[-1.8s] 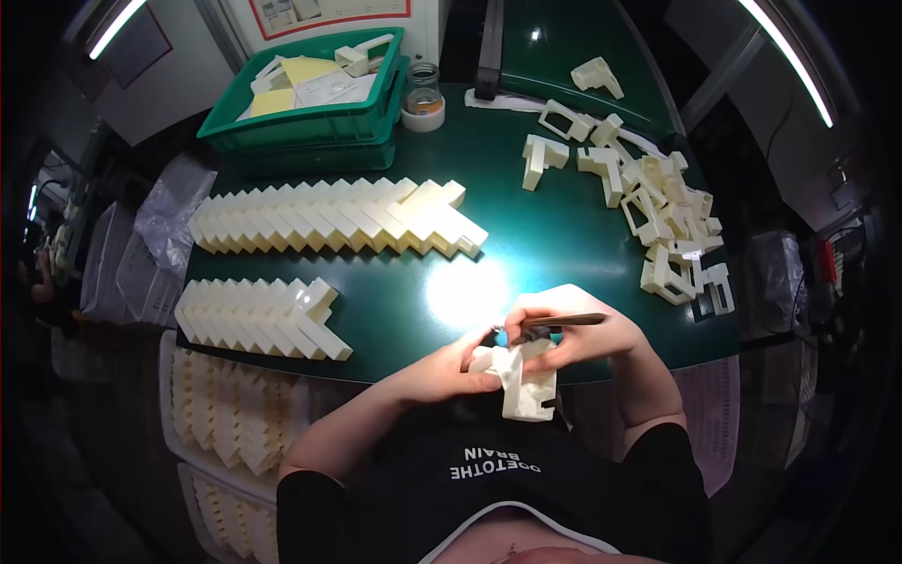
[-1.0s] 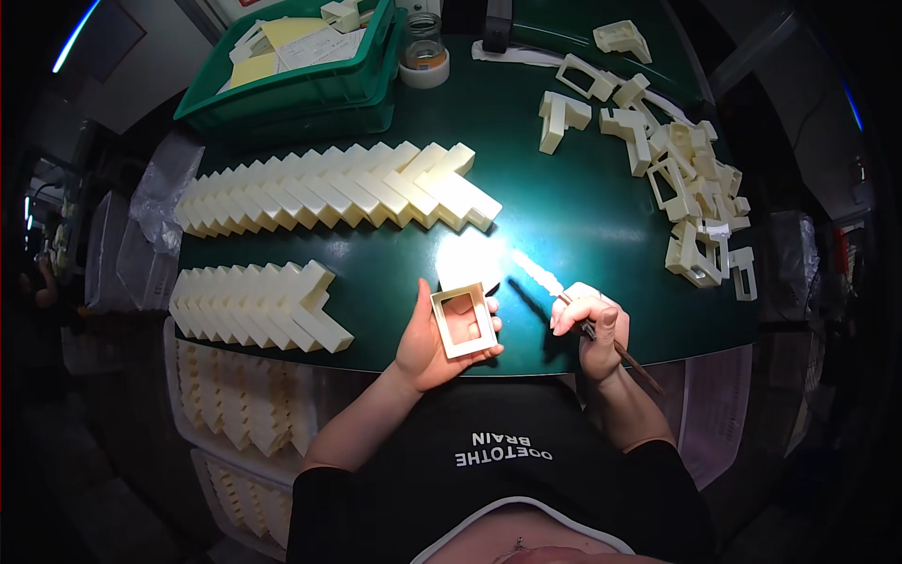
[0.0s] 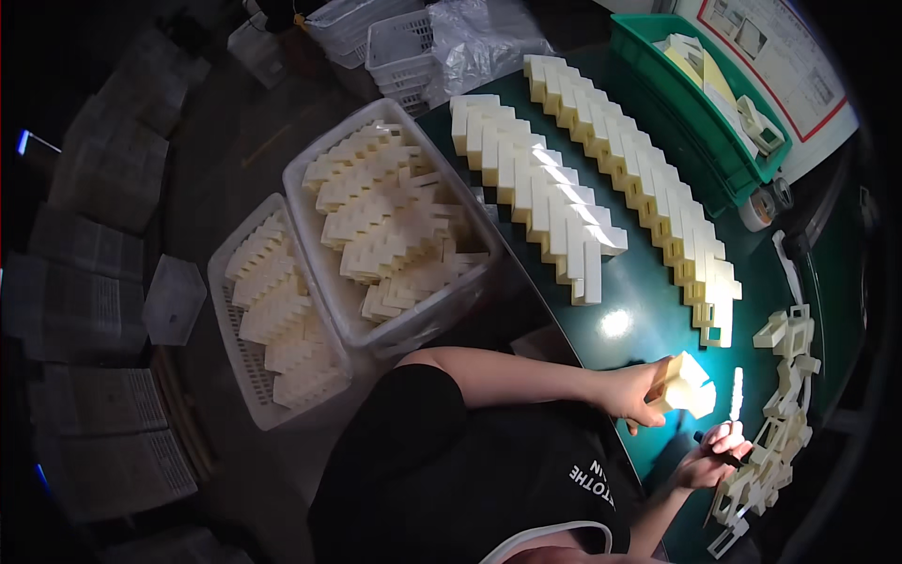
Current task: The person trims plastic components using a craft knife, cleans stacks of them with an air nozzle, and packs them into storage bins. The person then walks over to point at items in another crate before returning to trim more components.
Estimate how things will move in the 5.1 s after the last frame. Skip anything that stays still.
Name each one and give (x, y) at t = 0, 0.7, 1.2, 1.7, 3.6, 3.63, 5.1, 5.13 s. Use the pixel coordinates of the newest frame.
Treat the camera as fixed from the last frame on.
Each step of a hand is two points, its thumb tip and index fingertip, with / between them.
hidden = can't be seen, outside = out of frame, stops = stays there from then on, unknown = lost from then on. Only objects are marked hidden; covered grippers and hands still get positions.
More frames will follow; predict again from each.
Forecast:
black craft knife: (722, 454) (701, 466) (717, 447) (718, 403) (725, 430) stops
wooden stick with white wrapped tip: (733, 430) (706, 451) (725, 445) (732, 415) (724, 397) stops
stack of nested cream plastic parts: (550, 211) (550, 211) (550, 211) (550, 211) hidden hidden (599, 545) (593, 549)
cream L-shaped plastic part: (684, 386) (674, 388) (635, 335) (602, 280) (602, 280) (602, 280) hidden hidden
left hand: (660, 423)/(689, 376) (633, 408)/(662, 354) (590, 359)/(596, 332) (528, 311)/(517, 263) unknown
right hand: (745, 445)/(722, 456) (729, 462)/(695, 461) (744, 437)/(719, 438) (728, 408)/(725, 412) (632, 357)/(636, 334) (632, 356)/(636, 334) (518, 528)/(533, 514) (516, 547)/(530, 539)

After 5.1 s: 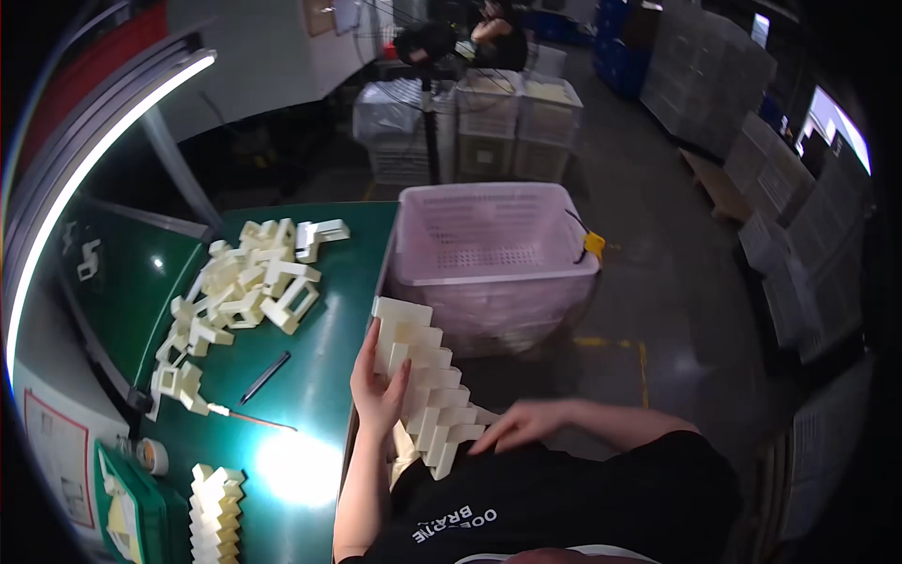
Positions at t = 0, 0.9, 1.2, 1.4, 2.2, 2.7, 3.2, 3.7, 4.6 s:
yellow air nozzle gun: (593, 244) (600, 242) (564, 335) (541, 326) (553, 317) (577, 270) hidden hidden hidden
stack of nested cream plastic parts: (427, 388) (435, 346) (432, 336) (432, 344) (418, 337) (374, 345) (294, 448) outside outside
left hand: (402, 366)/(371, 326) (416, 343)/(394, 310) (421, 339)/(401, 308) (423, 342)/(403, 313) (417, 345)/(391, 313) (389, 357)/(356, 324) (309, 448)/(245, 460) outside outside
right hand: (497, 431)/(482, 425) (594, 250)/(603, 245) (567, 347)/(564, 339) (551, 354)/(550, 343) (562, 331)/(562, 324) (561, 333)/(557, 340) (433, 401)/(413, 385) outside outside

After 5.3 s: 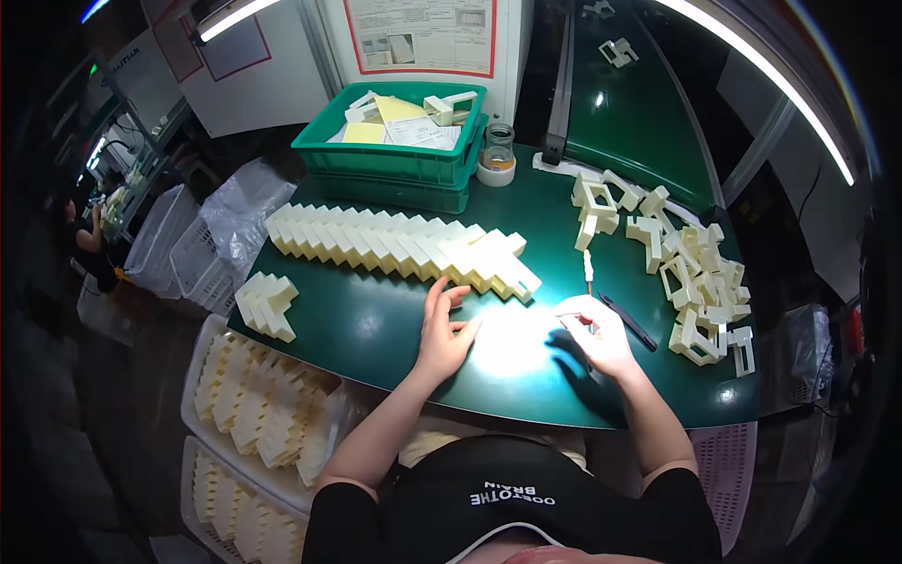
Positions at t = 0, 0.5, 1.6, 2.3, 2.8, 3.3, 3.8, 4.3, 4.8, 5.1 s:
yellow air nozzle gun: hidden hidden outside outside (675, 559) (672, 561) outside outside hidden hidden
stack of nested cream plastic parts: (458, 257) (461, 259) (636, 490) (628, 489) (618, 485) (619, 481) (628, 482) (637, 466) (402, 376) (285, 438)
left hand: (476, 324)/(468, 293) (405, 281)/(386, 264) (657, 481)/(686, 451) (653, 472)/(677, 447) (648, 463)/(672, 438) (647, 461)/(669, 433) (650, 465)/(673, 432) (654, 454)/(676, 411) (361, 410)/(332, 387) (293, 483)/(284, 479)
right hand: (565, 323)/(559, 312) (538, 276)/(537, 261) outside outside outside outside outside (553, 548)/(559, 527) (516, 437)/(505, 418) (320, 411)/(309, 397)

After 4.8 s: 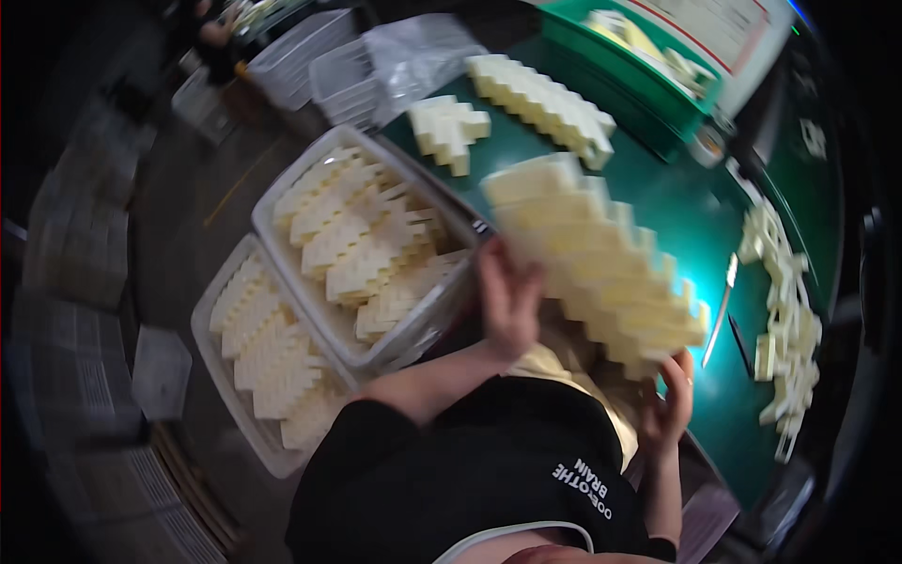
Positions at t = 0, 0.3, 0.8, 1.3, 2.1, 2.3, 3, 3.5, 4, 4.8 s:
black craft knife: (741, 347) (741, 347) (741, 347) (741, 347) (741, 347) (741, 347) (741, 347) (732, 335) (726, 298) (696, 315)
wooden stick with white wrapped tip: (720, 310) (720, 310) (720, 310) (720, 310) (720, 310) (721, 312) (756, 272) (748, 354) (742, 329) (714, 342)
stack of nested cream plastic parts: (595, 265) (387, 271) (397, 293) (400, 294) hidden hidden hidden hidden hidden hidden
cream L-shaped plastic part: hidden hidden hidden hidden (754, 249) (754, 249) (756, 238) (674, 265) (677, 268) (686, 281)
left hand: (536, 276)/(514, 236) (361, 323)/(350, 315) (372, 323)/(378, 320) (360, 323)/(379, 321) (496, 284)/(504, 264) (589, 271)/(600, 258) (691, 266)/(689, 259) (661, 224)/(686, 265) (672, 250)/(684, 268) (675, 305)/(684, 270)
right hand: (645, 385)/(655, 360) (456, 259)/(450, 239) (439, 257)/(432, 251) (436, 271)/(440, 261) (683, 262)/(678, 248) (716, 301)/(717, 298) (742, 263)/(748, 259) (737, 351)/(750, 336) (726, 314)/(731, 294) (698, 323)/(708, 314)

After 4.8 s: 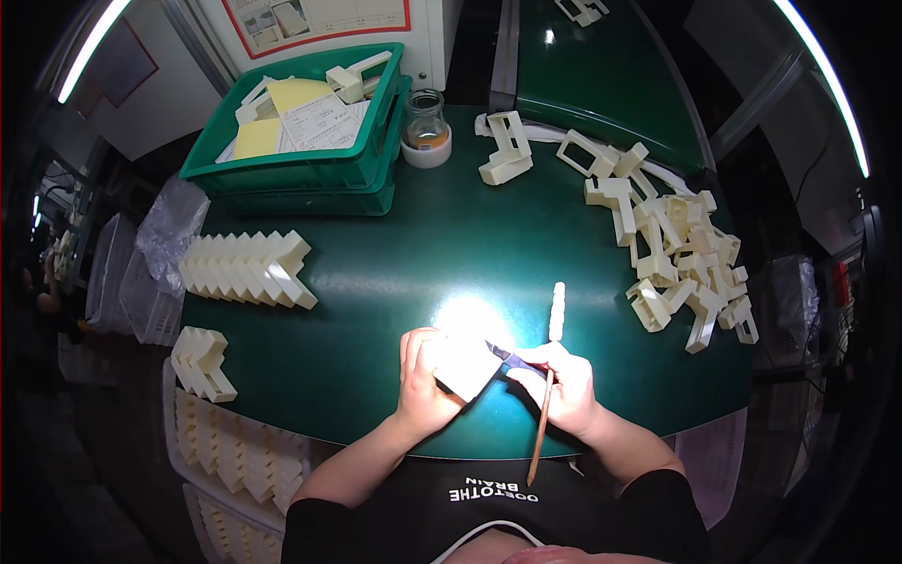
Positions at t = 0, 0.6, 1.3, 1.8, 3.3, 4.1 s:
black craft knife: (513, 360) (525, 407) (556, 385) (576, 370) (560, 352) (547, 298)
wooden stick with white wrapped tip: (547, 384) (555, 404) (583, 400) (589, 365) (580, 360) (574, 340)
cream L-shaped plastic part: (462, 360) (455, 348) (475, 362) (419, 337) (315, 273) (315, 273)
cream L-shaped plastic part: (505, 148) (505, 148) (505, 148) (505, 148) (460, 329) (461, 333)
left hand: (478, 372)/(453, 346) (475, 379)/(448, 345) (481, 390)/(469, 358) (399, 360)/(388, 343) (413, 311)/(479, 317) (435, 330)/(474, 316)
right hand: (515, 375)/(521, 355) (538, 395)/(509, 396) (550, 375)/(531, 397) (596, 336)/(560, 360) (544, 348)/(542, 348) (549, 315)/(536, 314)

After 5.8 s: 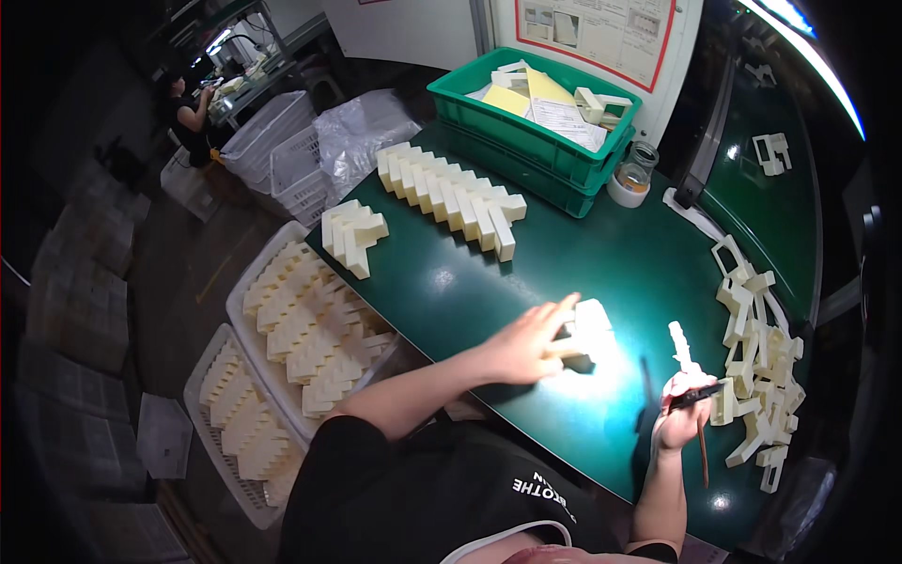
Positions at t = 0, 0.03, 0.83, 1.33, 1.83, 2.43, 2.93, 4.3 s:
black craft knife: (695, 396) (689, 393) (669, 384) (629, 394) (581, 403) (650, 353) (588, 423) (740, 394)
wooden stick with white wrapped tip: (695, 402) (689, 401) (673, 385) (730, 264) (616, 404) (659, 398) (627, 434) (739, 409)
cream L-shaped plastic part: (588, 334) (568, 330) (383, 252) stops
cream L-shaped plastic part: (731, 259) (731, 259) (729, 261) (728, 263) (590, 359) (584, 342) (596, 345) (571, 331)
left hand: (561, 364)/(576, 315) (545, 353)/(559, 304) (368, 294)/(357, 282) (499, 326)/(507, 315) (589, 323)/(613, 350) (571, 304)/(609, 323) (592, 386)/(591, 348) (551, 358)/(573, 308)
right hand: (704, 387)/(674, 393) (704, 385)/(675, 391) (681, 377)/(662, 373) (731, 261)/(741, 250) (598, 394)/(598, 366) (653, 372)/(648, 358) (617, 411)/(595, 405) (738, 419)/(726, 385)

